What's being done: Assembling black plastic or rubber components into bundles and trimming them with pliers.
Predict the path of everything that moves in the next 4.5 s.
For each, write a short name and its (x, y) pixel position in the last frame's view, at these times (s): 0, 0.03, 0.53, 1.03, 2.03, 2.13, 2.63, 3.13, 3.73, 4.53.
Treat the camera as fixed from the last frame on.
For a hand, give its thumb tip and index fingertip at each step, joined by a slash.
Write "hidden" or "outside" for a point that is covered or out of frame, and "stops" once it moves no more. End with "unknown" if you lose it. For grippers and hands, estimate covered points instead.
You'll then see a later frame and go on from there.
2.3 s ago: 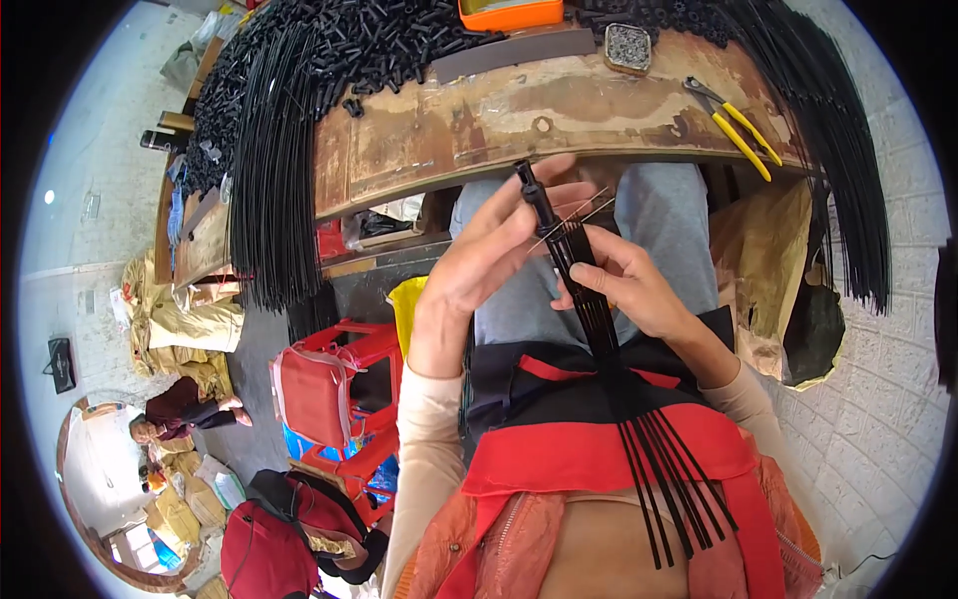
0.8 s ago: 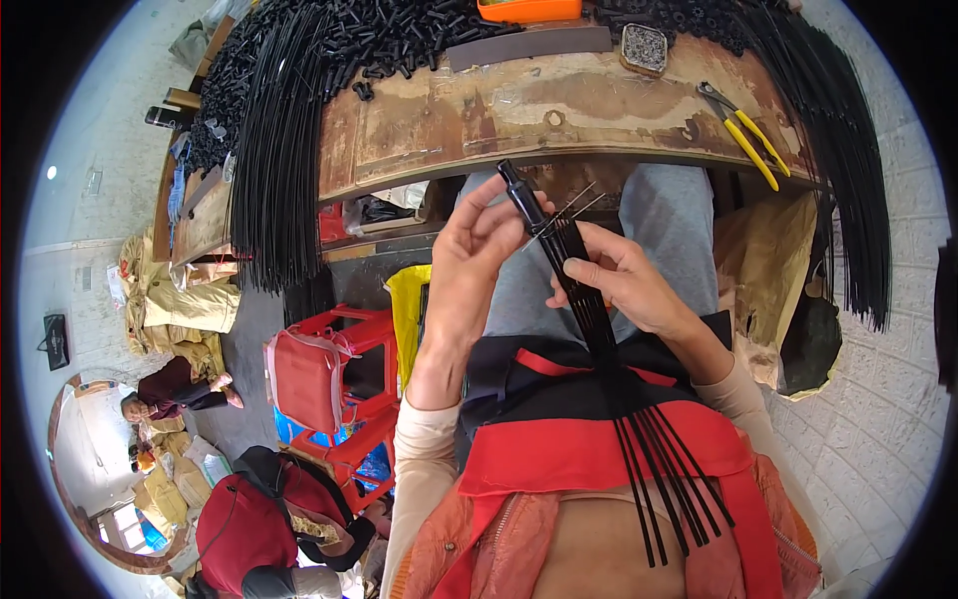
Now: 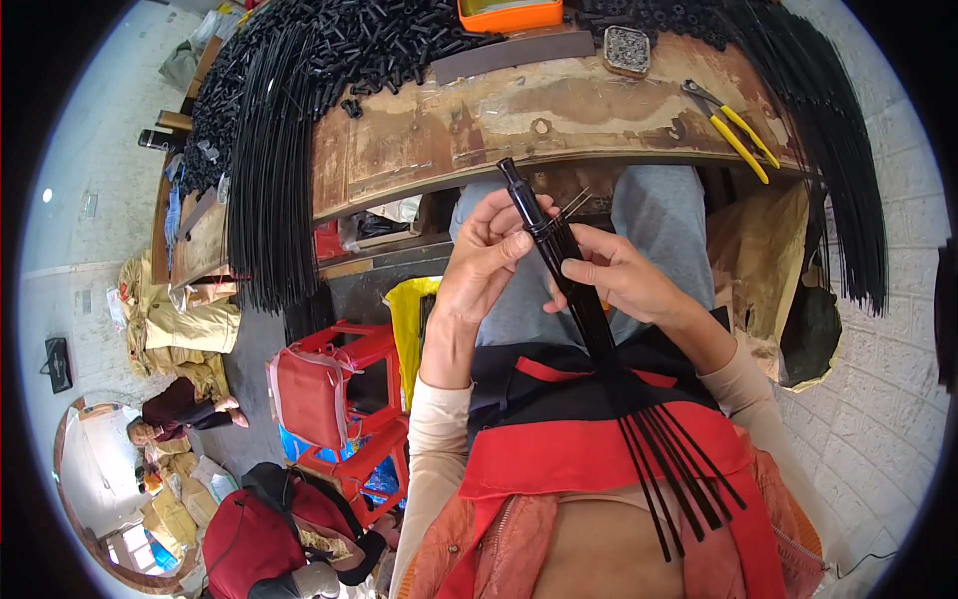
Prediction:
black umbrella rib bundle with plastic hub: (582, 299) (583, 295) (532, 241) (513, 223) (517, 227) (519, 226) (515, 222) (505, 235) (520, 226) (511, 210)
left hand: (530, 239)/(525, 183) (534, 238)/(527, 187) (508, 231)/(494, 192) (492, 207)/(489, 172) (498, 216)/(488, 176) (503, 222)/(497, 179) (502, 219)/(495, 175) (496, 230)/(491, 186) (502, 188)/(505, 168) (534, 197)/(521, 180)
right hand: (565, 266)/(542, 254) (566, 262)/(544, 251) (554, 245)/(539, 218) (531, 226)/(524, 221) (539, 222)/(533, 217) (541, 223)/(535, 217) (540, 224)/(535, 218) (530, 237)/(525, 234) (552, 229)/(542, 221) (542, 210)/(543, 193)

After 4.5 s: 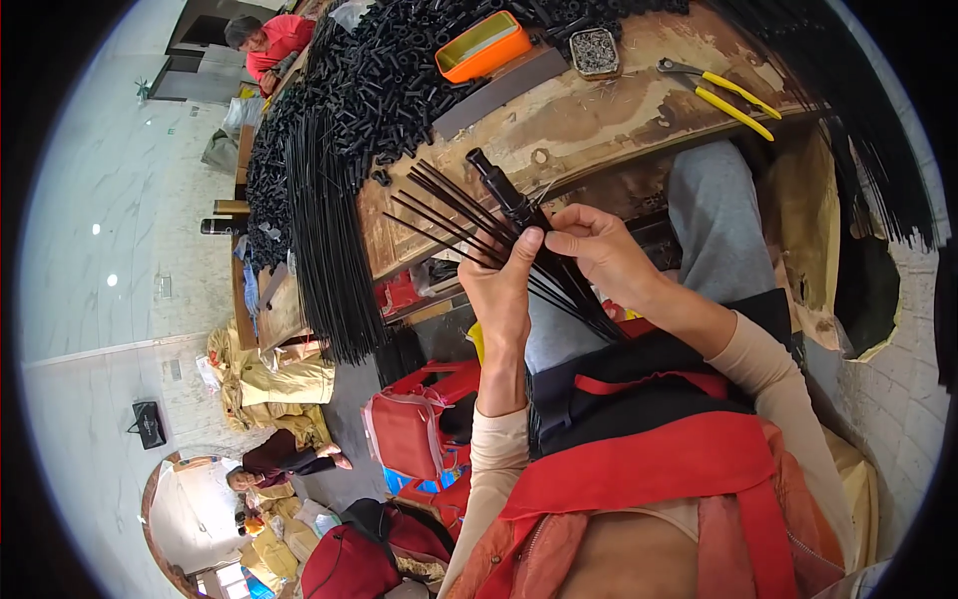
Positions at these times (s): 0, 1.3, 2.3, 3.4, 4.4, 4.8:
black umbrella rib bundle with plastic hub: (524, 244) (521, 248) (531, 252) (530, 245) (565, 264) (559, 262)
yellow-handled pliers: (717, 91) (717, 91) (717, 91) (717, 91) (684, 253) (683, 273)
left hand: (538, 229)/(525, 215) (551, 234)/(552, 215) (562, 241)/(558, 223) (565, 233)/(568, 225) (608, 268)/(600, 239) (609, 269)/(608, 241)
right hand: (554, 237)/(552, 220) (561, 244)/(559, 242) (567, 245)/(532, 237) (567, 254)/(536, 240) (686, 269)/(663, 241) (687, 290)/(661, 256)

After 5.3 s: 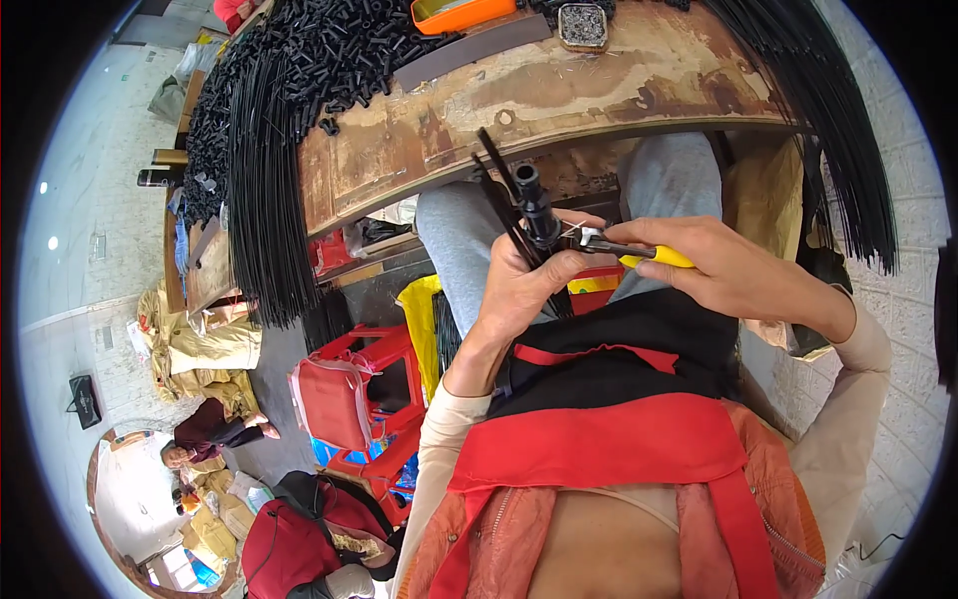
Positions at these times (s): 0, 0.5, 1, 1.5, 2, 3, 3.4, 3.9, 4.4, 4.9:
black umbrella rib bundle with plastic hub: (533, 234) (544, 271) (535, 233) (523, 216) (524, 217) (532, 213) (520, 208) (532, 203) (530, 204) (528, 210)
yellow-handled pliers: (644, 252) (659, 303) (647, 285) (635, 231) (630, 221) (647, 232) (622, 227) (647, 191) (650, 196) (640, 198)
left hand: (584, 258)/(591, 226) (588, 312)/(603, 248) (583, 268)/(596, 224) (570, 234)/(586, 197) (563, 236)/(576, 208) (570, 229)/(575, 215) (559, 213)/(557, 193) (573, 219)/(566, 221) stops
right hand: (644, 270)/(614, 236) (669, 368)/(650, 321) (658, 334)/(642, 299) (663, 266)/(652, 217) (648, 244)/(642, 198) (628, 243)/(661, 269) (629, 256)/(590, 211) (669, 197)/(615, 153) (665, 201)/(623, 147) (653, 205)/(610, 150)

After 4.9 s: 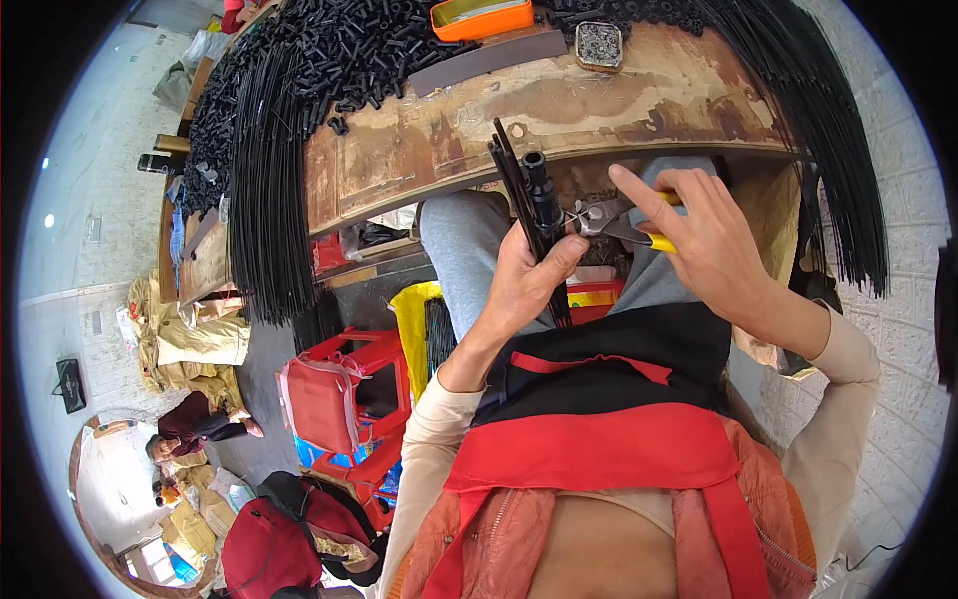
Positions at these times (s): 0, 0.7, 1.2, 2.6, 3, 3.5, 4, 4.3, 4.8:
black umbrella rib bundle with plastic hub: (539, 225) (538, 225) (546, 217) (554, 234) (534, 222) (531, 171) (527, 199) (527, 217) (523, 221)
yellow-handled pliers: (648, 220) (649, 238) (650, 245) (645, 267) (636, 255) (594, 61) (595, 44) (589, 36) (638, 69)
left hand: (581, 240)/(575, 244) (581, 247)/(575, 252) (595, 231)/(597, 192) (595, 258)/(591, 237) (576, 243)/(577, 206) (553, 161)/(570, 156) (556, 199)/(572, 187) (555, 219)/(572, 200) (550, 218)/(569, 198)
right hand: (659, 227)/(624, 172) (658, 277)/(645, 216) (662, 294)/(649, 222) (648, 283)/(648, 273) (630, 269)/(638, 259) (621, 60)/(604, 46) (613, 49)/(608, 41) (600, 46)/(600, 39) (609, 82)/(600, 85)

